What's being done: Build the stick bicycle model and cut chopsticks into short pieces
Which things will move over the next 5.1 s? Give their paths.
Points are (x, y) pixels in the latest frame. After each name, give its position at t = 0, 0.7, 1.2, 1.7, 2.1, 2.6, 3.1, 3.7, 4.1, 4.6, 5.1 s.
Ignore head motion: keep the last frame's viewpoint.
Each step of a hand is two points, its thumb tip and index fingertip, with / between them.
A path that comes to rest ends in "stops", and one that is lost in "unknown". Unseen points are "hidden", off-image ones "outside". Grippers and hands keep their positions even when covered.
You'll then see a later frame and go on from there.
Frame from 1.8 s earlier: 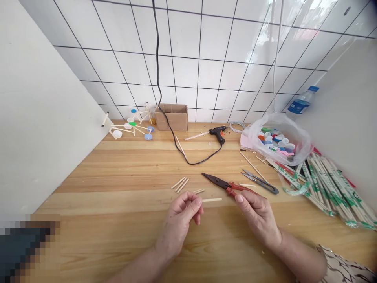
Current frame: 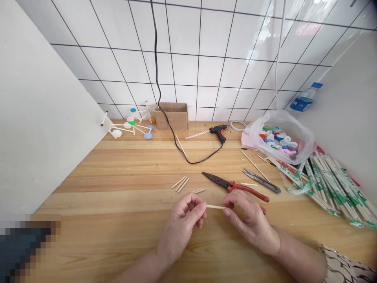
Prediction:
short wooden stick piece: (216, 207) (225, 189) (249, 171) (263, 162) (250, 174) (244, 180) stops
wooden chopstick: (181, 145) (181, 145) (181, 145) (181, 145) (181, 145) (182, 147) (185, 146) (220, 188) (224, 216) (219, 220) (225, 217)
left hand: (206, 202)/(204, 211) (202, 200)/(200, 209) (193, 188)/(191, 191) (181, 149)/(180, 150) (180, 145)/(178, 149) (182, 144)/(179, 147) (185, 147)/(183, 148) (220, 184)/(215, 192) (225, 215)/(220, 218) (224, 217)/(219, 223) (220, 221)/(215, 229)
right hand: (227, 209)/(225, 210) (237, 194)/(235, 199) (256, 173)/(257, 178) (271, 167)/(270, 173) (260, 174)/(259, 178) (254, 179)/(253, 183) (248, 181)/(247, 187) (239, 194)/(231, 191) (228, 206)/(227, 207) (222, 214)/(224, 214) (227, 212)/(230, 218)

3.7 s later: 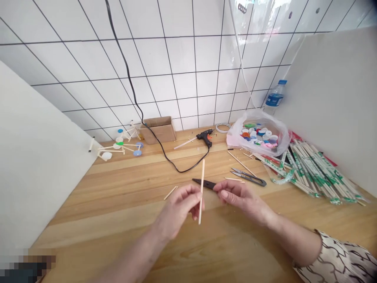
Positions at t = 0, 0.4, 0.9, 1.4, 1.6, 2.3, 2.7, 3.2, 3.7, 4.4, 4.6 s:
short wooden stick piece: (233, 178) (233, 178) (233, 178) (233, 178) (230, 179) (223, 189) (201, 222) (200, 221) (200, 223) stops
wooden chopstick: (201, 192) (207, 217) (205, 221) (210, 218) (208, 217) (188, 202) (190, 203) (191, 204) (192, 205) stops
left hand: (201, 188)/(199, 196) (209, 216)/(206, 220) (209, 218)/(207, 225) (207, 222)/(204, 231) (207, 222)/(204, 231) (193, 201)/(192, 204) (194, 202)/(194, 205) (196, 203)/(194, 207) (197, 205)/(195, 209) stops
right hand: (221, 193)/(216, 192) (209, 207)/(211, 208) (205, 215)/(211, 215) (210, 213)/(216, 218) (224, 187)/(226, 193) (221, 187)/(222, 191) (194, 219)/(198, 225) (194, 218)/(198, 225) (194, 218)/(201, 225) (194, 222)/(198, 228) (193, 223)/(198, 229)

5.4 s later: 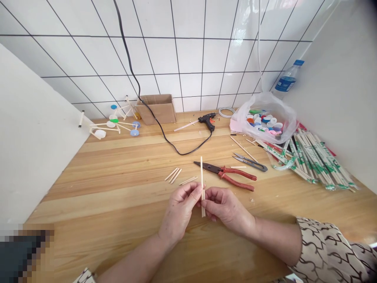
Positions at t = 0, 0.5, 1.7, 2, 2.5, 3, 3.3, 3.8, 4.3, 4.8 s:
short wooden stick piece: (204, 204) (204, 204) (205, 204) (205, 203) (203, 205) (196, 202) (189, 198) (168, 186) (177, 205) (181, 206)
wooden chopstick: (202, 186) (202, 186) (203, 186) (203, 186) (205, 187) (199, 185) (194, 181) (172, 167) (189, 185) (194, 188)
red-handled pliers: (221, 172) (221, 172) (221, 172) (221, 172) (221, 172) (222, 172) (223, 170) (215, 180) (213, 188) (213, 192)
left hand: (203, 188)/(206, 191) (206, 192)/(207, 193) (208, 194)/(209, 194) (208, 194)/(208, 198) (208, 194)/(207, 202) (204, 189)/(203, 196) (198, 186)/(196, 191) (177, 173)/(178, 177) (193, 190)/(188, 196) (196, 193)/(191, 197)
right hand: (198, 203)/(204, 206) (199, 198)/(204, 205) (199, 199)/(206, 205) (198, 202)/(206, 205) (205, 195)/(210, 195) (237, 186)/(235, 183) (231, 181)/(236, 187) (229, 195)/(215, 191) (229, 208)/(213, 194) (227, 211)/(212, 193)

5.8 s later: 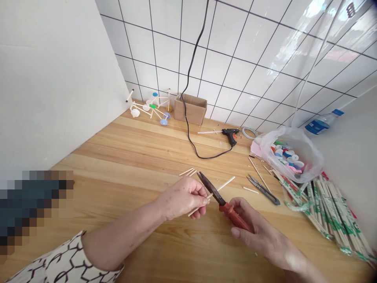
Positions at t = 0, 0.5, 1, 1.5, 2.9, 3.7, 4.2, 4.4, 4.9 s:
right hand: (233, 230)/(224, 208) (231, 237)/(221, 215) (236, 239)/(221, 213) (237, 239)/(221, 213) (248, 246)/(222, 208) stops

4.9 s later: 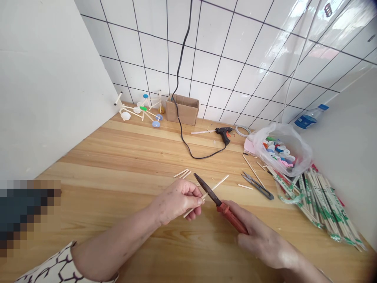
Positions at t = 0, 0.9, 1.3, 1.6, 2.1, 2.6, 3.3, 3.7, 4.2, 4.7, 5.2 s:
short wooden stick piece: (194, 208) (194, 208) (193, 208) (194, 208) (194, 208) (194, 210) (197, 214) (200, 215) (210, 214) (212, 210) (211, 209)
wooden chopstick: (206, 196) (205, 196) (204, 196) (204, 196) (205, 196) (206, 198) (207, 201) (210, 204) (220, 205) (222, 202) (221, 201)
red-handled pliers: (222, 207) (222, 207) (221, 207) (221, 206) (221, 207) (223, 210) (225, 213) (228, 217) (237, 220) (239, 216) (236, 212)
left hand: (209, 201)/(201, 204) (208, 202)/(200, 205) (208, 202)/(200, 205) (207, 202)/(200, 205) (207, 202)/(200, 204) (207, 203)/(201, 205) (209, 208)/(204, 207) (209, 210)/(206, 209) (219, 212)/(216, 211) (220, 209)/(219, 208) (218, 209)/(219, 209)
right hand: (243, 241)/(218, 211) (242, 241)/(219, 214) (235, 236)/(218, 215) (231, 236)/(219, 216) (235, 236)/(220, 219) (238, 238)/(220, 219) (240, 244)/(219, 221) (241, 249)/(221, 228) (250, 257)/(231, 232) (250, 250)/(235, 231) (256, 252)/(245, 237)

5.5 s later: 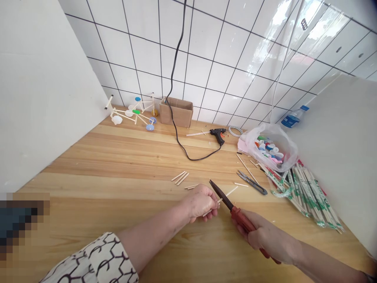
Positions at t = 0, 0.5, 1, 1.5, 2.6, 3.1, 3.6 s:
short wooden stick piece: (211, 210) (211, 210) hidden hidden (207, 190) (206, 189) (206, 187)
wooden chopstick: (220, 200) (219, 200) (216, 202) (216, 194) (209, 184) (215, 187) (203, 204)
red-handled pliers: (234, 211) (234, 209) (235, 205) (236, 199) (232, 194) stops
left hand: (218, 208)/(218, 208) (217, 209)/(217, 209) (218, 207)/(218, 207) (219, 197)/(218, 201) (212, 180)/(212, 183) (219, 183)/(217, 186) (155, 125)/(154, 122)
right hand: (254, 244)/(243, 231) (257, 243)/(245, 226) (256, 238)/(243, 224) (240, 212)/(237, 205) (215, 192)/(212, 189) (215, 194)/(212, 199) (207, 212)/(208, 218)

